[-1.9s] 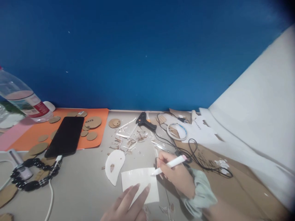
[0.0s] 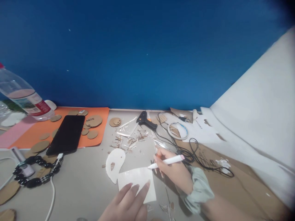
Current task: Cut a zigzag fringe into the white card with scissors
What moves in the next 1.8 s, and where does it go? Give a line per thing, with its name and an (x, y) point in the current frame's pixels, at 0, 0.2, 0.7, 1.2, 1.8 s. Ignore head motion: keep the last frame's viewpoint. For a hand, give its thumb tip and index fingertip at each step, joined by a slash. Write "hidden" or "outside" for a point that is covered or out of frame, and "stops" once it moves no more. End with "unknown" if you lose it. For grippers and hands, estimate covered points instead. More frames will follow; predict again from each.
white marker with pink end: (166, 162) (167, 163) (169, 164) (170, 161) (172, 158)

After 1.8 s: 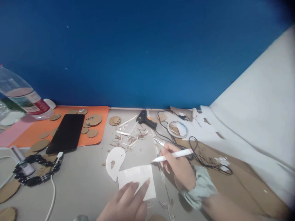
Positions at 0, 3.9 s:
white rectangular card: (137, 183) (141, 164)
white marker with pink end: (172, 156) (157, 189)
right hand: (161, 151)/(164, 159) (142, 186)/(138, 175)

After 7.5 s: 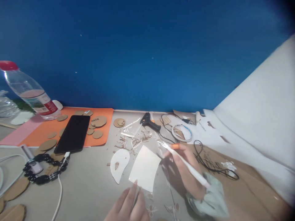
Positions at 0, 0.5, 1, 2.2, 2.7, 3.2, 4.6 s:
white marker with pink end: (185, 164) (172, 185) hidden (171, 189) (171, 187) (173, 183) (189, 166)
right hand: (173, 153)/(172, 149) (156, 182)/(160, 185) unknown

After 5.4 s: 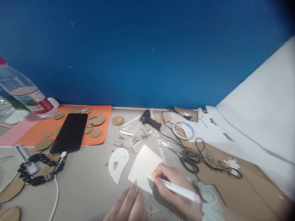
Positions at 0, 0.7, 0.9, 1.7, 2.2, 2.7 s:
white marker with pink end: (174, 188) (182, 180) (168, 174) (164, 166) (166, 165) (178, 162)
right hand: (154, 181)/(156, 189) (165, 166)/(165, 165) (158, 168)/(154, 164) (156, 164)/(156, 163) (158, 160)/(158, 159) (167, 153)/(168, 152)

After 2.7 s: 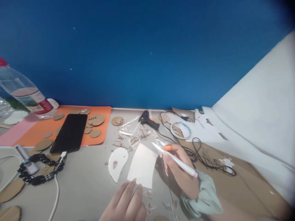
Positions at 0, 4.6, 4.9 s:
white marker with pink end: (175, 160) (219, 147) (219, 147)
left hand: (137, 202)/(138, 204) (131, 185)/(134, 180) (129, 185)/(134, 180)

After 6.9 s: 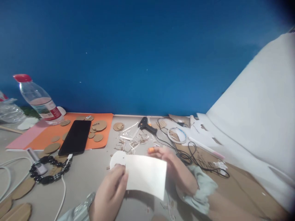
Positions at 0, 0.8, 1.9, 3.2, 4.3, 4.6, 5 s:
white rectangular card: (145, 176) (152, 189) (152, 191) (151, 187) (149, 193) (148, 192) (149, 194)
left hand: (126, 174)/(126, 185) (134, 183)/(132, 196) (135, 183)/(135, 200) (132, 178)/(131, 194) (134, 181)/(134, 199) stops
right hand: (157, 151)/(149, 154) (147, 172)/(154, 173) (145, 174)/(152, 180) (153, 158)/(149, 163) (149, 167)/(156, 179) (147, 171)/(153, 179) (150, 164)/(155, 179)

